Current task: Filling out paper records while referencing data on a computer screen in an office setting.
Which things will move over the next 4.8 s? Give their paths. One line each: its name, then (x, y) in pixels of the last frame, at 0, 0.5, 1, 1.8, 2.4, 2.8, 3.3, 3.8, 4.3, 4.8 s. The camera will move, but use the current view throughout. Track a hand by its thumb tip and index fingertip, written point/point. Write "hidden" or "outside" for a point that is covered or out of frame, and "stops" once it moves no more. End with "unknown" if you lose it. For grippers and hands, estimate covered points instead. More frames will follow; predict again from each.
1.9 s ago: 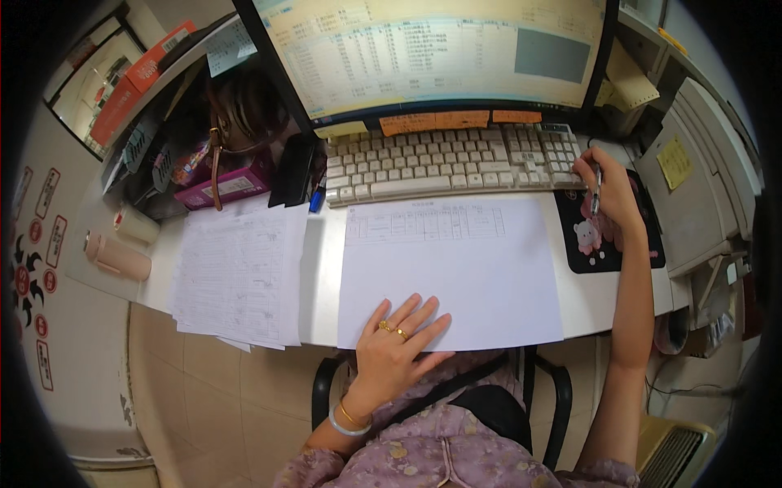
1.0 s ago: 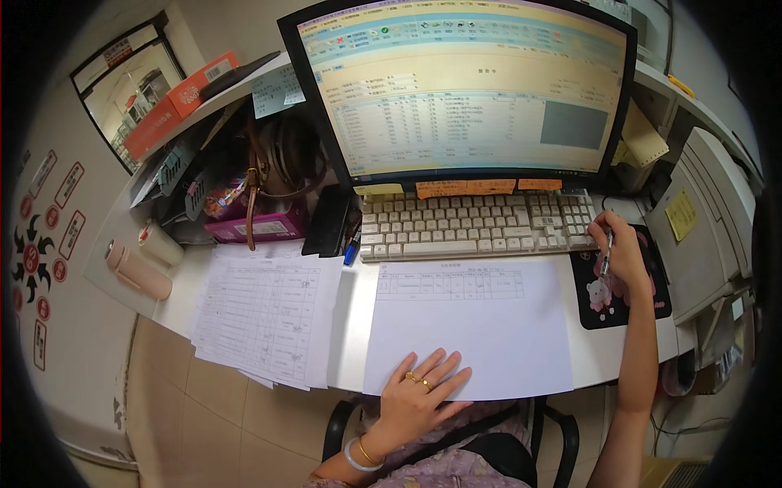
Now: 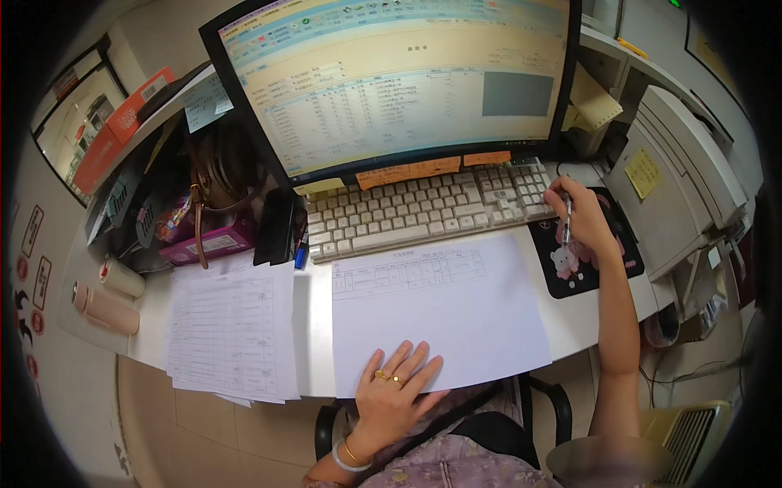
gel pen: (568, 220) (565, 220) (562, 221) (554, 226) (554, 224) (563, 228) (563, 227) (564, 227) (519, 381) (508, 369)
paper sheet with a short printed table: (436, 312) (436, 312) (436, 312) (436, 312) (436, 312) (436, 312) (436, 312) (450, 329) (431, 323) (430, 318)
left hand: (439, 390)/(434, 362) (438, 390)/(432, 361) (438, 389)/(433, 360) (438, 389)/(432, 362) (435, 387)/(429, 360) (443, 389)/(437, 361) (430, 389)/(434, 365) (407, 391)/(421, 384) (424, 400)/(416, 379) (409, 391)/(408, 374)
right hand: (542, 195)/(549, 195) (540, 194)/(547, 194) (535, 196)/(541, 195) (528, 199)/(533, 197) (531, 192)/(532, 195) (535, 195)/(535, 198) (536, 189)/(535, 192) (534, 190)/(534, 192) (503, 403)/(503, 366) (496, 384)/(499, 363)

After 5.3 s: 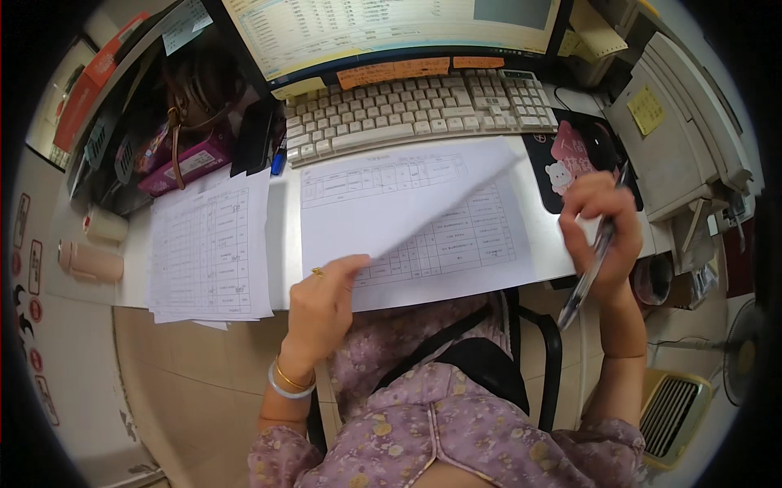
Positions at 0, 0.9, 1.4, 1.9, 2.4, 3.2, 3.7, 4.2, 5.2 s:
gel pen: (594, 259) (518, 292) (518, 292) (520, 291) (520, 292) (521, 292) (516, 295) stops
paper sheet with a short printed table: (391, 201) (171, 245) (201, 263) (202, 262) (202, 258) (205, 253) stops
left hand: (348, 275)/(358, 261) (158, 321)/(165, 314) (163, 334)/(167, 324) (192, 338)/(190, 309) (207, 326)/(203, 298) (219, 315)/(206, 282) (214, 317)/(203, 286) (209, 345)/(202, 298) (214, 334)/(212, 294)
right hand: (536, 231)/(560, 216) (487, 308)/(488, 272) stops

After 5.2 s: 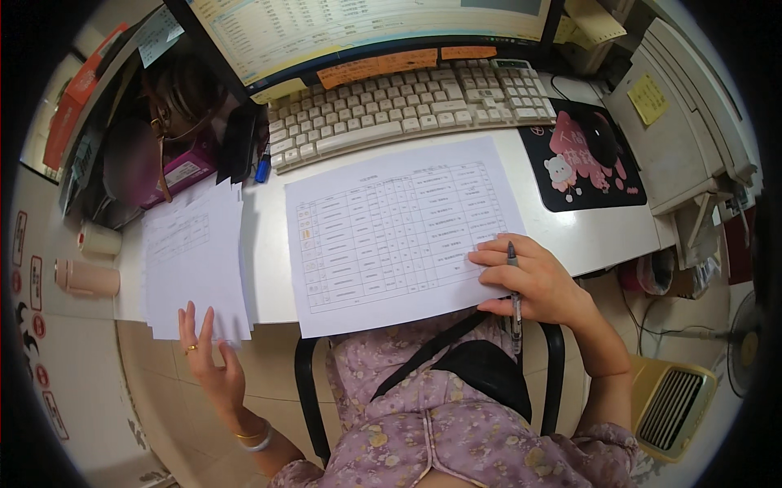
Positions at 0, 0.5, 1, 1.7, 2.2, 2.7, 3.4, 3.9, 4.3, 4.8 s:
gel pen: (514, 299) (517, 293) (518, 297) (522, 296) (523, 298) (554, 275) (552, 143) (550, 140) (530, 150) (523, 154)
left hand: (211, 348)/(205, 309) (404, 346)/(420, 313) (422, 321)/(441, 291) (418, 310)/(439, 290) (418, 312)/(440, 291) (414, 312)/(435, 294) (409, 317)/(431, 296) (409, 317)/(429, 297) (408, 316)/(428, 295) (414, 312)/(433, 294)
right hand: (481, 311)/(485, 282) (480, 307)/(487, 275) (482, 307)/(488, 278) (482, 302)/(493, 276) (484, 305)/(495, 279) (520, 284)/(527, 258) (524, 105)/(526, 104) (530, 98)/(538, 100) (510, 111)/(510, 104) (495, 128)/(504, 108)

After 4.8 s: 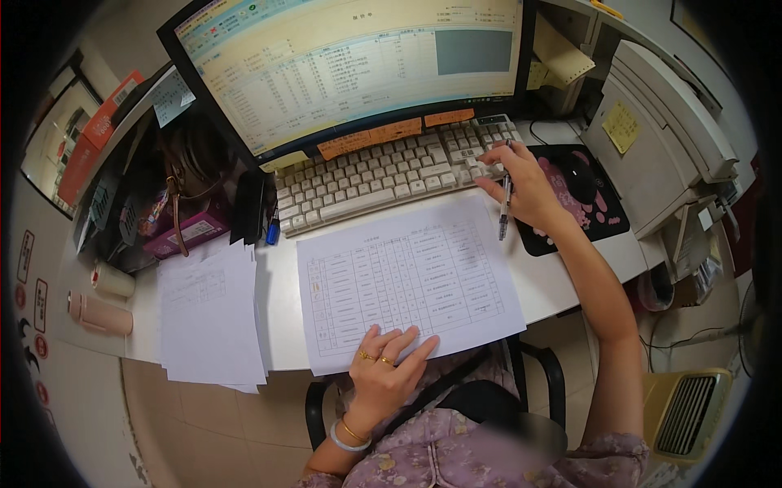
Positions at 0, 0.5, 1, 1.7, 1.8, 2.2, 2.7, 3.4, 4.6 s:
gel pen: (505, 205) (513, 202) (515, 200) (528, 197) (526, 196) (532, 190) (238, 207) (218, 243) (486, 229)
left hand: (414, 358)/(429, 340) (418, 356)/(433, 338) (417, 357)/(430, 338) (425, 361)/(428, 344) (421, 363)/(422, 344) (398, 379)/(390, 355) (287, 341)/(258, 306) (295, 340)/(265, 308) (358, 387)/(346, 361)
right hand: (478, 184)/(485, 164) (486, 180)/(492, 164) (486, 179)/(492, 163) (500, 174)/(503, 163) (499, 173)/(501, 163) (505, 163)/(505, 160) (198, 231)/(216, 243) (207, 276)/(221, 271) (434, 226)/(442, 230)

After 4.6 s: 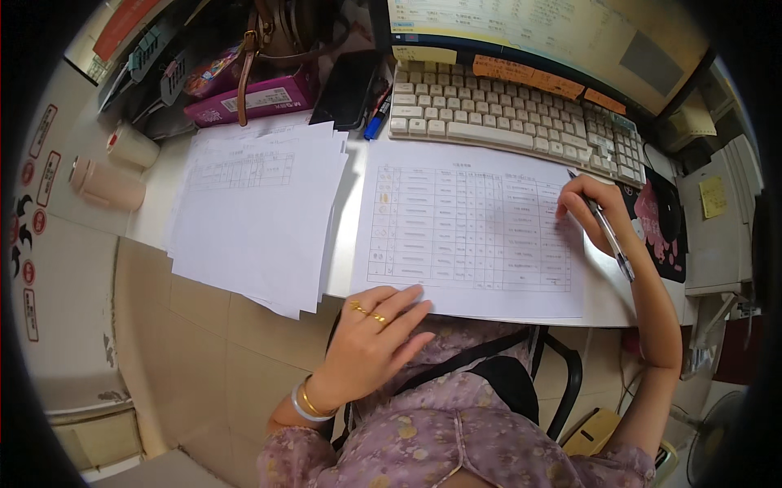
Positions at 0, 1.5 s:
gel pen: (602, 224) (589, 242)
left hand: (420, 339)/(422, 307) (447, 346)/(461, 310)
right hand: (557, 198)/(559, 204) (549, 220)/(551, 216)

